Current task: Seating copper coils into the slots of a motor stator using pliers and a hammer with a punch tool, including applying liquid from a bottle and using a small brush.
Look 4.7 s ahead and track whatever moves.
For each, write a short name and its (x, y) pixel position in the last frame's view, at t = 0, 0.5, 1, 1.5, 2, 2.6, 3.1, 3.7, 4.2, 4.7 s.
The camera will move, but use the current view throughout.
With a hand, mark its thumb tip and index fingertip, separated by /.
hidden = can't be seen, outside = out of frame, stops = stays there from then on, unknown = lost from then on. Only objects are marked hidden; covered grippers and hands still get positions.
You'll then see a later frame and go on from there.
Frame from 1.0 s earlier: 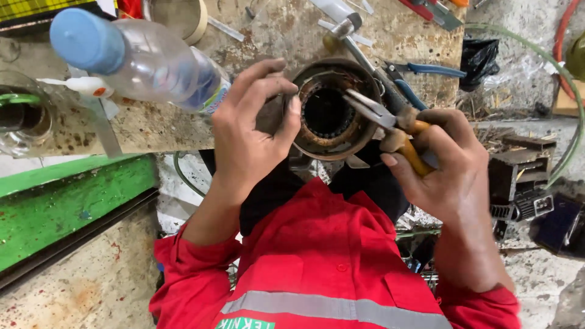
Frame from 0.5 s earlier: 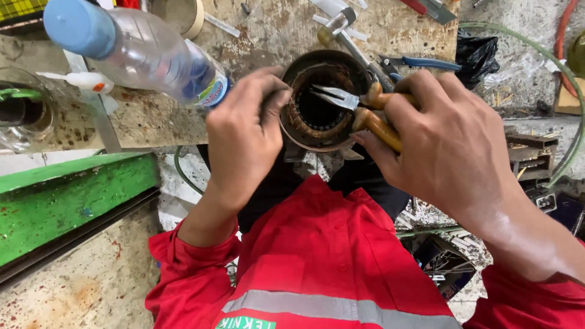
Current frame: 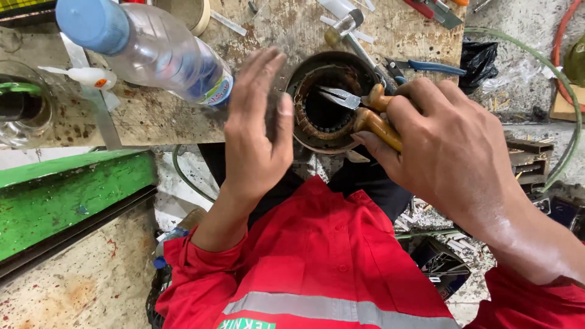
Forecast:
yellow-handled needle-nose pliers: (362, 105) (362, 106) (508, 63) (366, 105) (358, 104) (370, 112) (357, 119) (350, 104) (348, 92) hidden
left hand: (289, 98)/(278, 58) (348, 155)/(293, 62) (342, 150)/(284, 65) (333, 154)/(282, 75) (330, 152)/(287, 75) (332, 152)/(289, 77) (333, 152)/(285, 79) (332, 155)/(289, 80) (333, 153)/(289, 81) (328, 154)/(286, 78)
right hand: (360, 134)/(389, 106) (358, 136)/(382, 109) (494, 91)/(496, 111) (370, 134)/(391, 105) (362, 133)/(387, 109) (377, 134)/(402, 138) (361, 148)/(386, 122) (350, 135)/(367, 95) (364, 120)/(379, 91) unknown

